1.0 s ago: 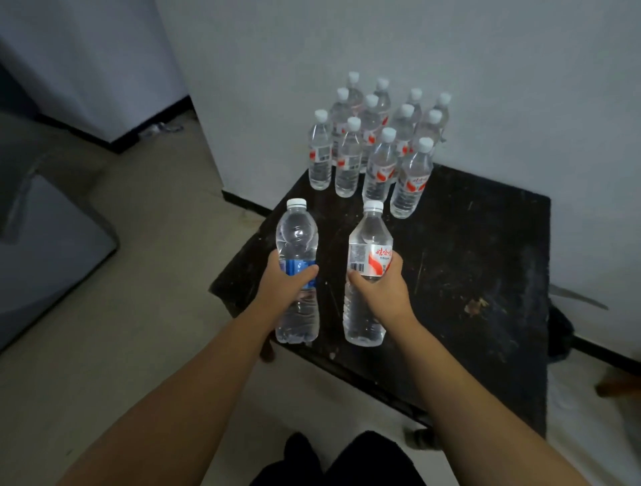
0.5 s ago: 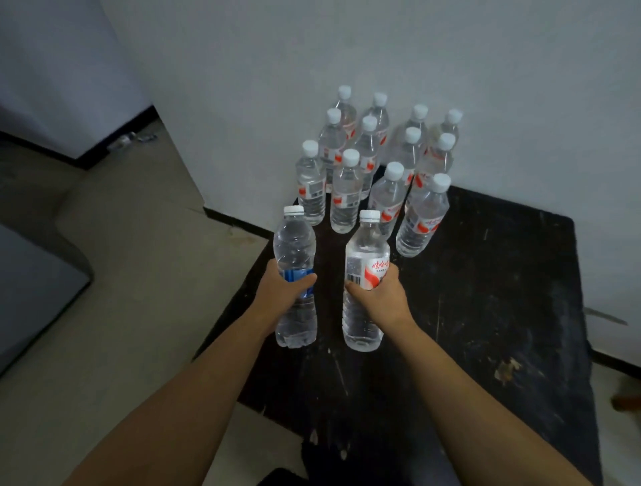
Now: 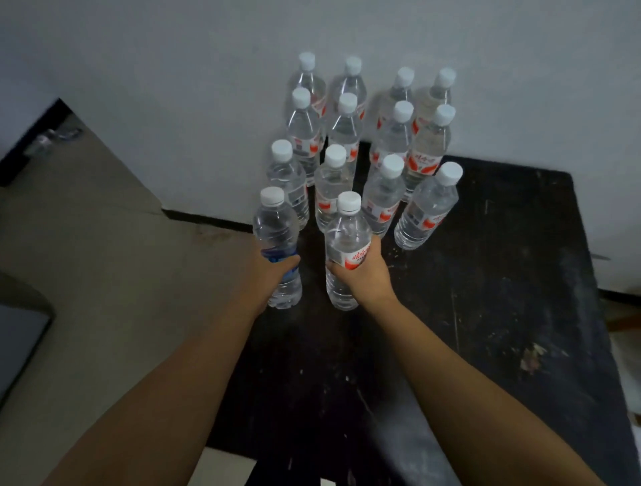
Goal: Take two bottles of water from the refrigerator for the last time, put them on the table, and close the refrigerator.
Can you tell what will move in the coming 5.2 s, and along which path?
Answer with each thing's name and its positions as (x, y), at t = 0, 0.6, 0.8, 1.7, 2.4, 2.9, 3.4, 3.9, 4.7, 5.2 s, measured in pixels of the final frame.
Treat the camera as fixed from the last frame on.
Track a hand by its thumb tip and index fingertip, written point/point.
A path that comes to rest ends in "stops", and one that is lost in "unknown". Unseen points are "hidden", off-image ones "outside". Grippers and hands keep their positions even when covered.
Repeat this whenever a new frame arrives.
water bottle with red and white label: (347, 253) (337, 256) (337, 256) (328, 238) (328, 238) hidden hidden hidden hidden hidden
left hand: (298, 254)/(281, 239) (290, 265)/(273, 239) (290, 265)/(273, 240) (261, 360)/(252, 358) outside outside unknown
right hand: (329, 263)/(356, 230) (307, 265)/(339, 235) (306, 270)/(341, 239) (307, 356)/(315, 341) outside outside unknown

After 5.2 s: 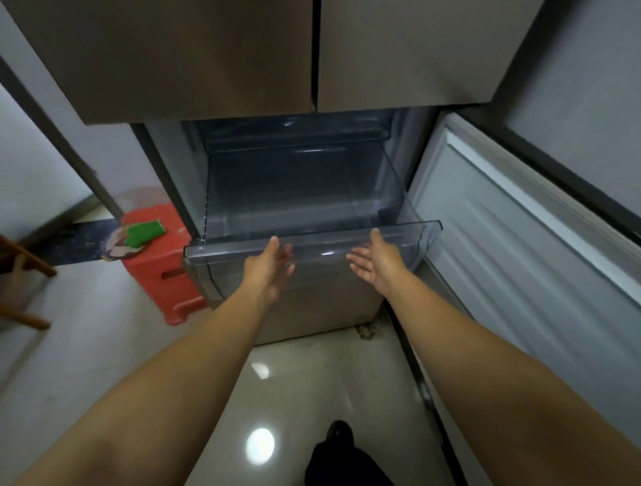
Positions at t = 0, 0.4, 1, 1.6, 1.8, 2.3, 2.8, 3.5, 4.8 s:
clear plastic refrigerator drawer: (309, 215) (314, 201) (303, 178) (293, 177) (293, 177) (293, 177) (293, 177) (293, 177) hidden
refrigerator door with white inner panel: (531, 271) (531, 271) (531, 271) (531, 271) (531, 271) (531, 271) (515, 307) (371, 322) (301, 188)
left hand: (279, 241)/(290, 247) (281, 214)/(298, 216) (273, 173)/(275, 163) (313, 179)/(319, 177) (373, 195)/(379, 192) (572, 232)/(591, 217) outside (399, 340)/(389, 272) (190, 193)/(172, 146)
right hand: (372, 231)/(355, 244) (370, 197)/(349, 210) (337, 175)/(330, 161) (360, 180)/(357, 174) (406, 197)/(397, 190) outside outside (399, 348)/(390, 310) (231, 195)/(229, 153)

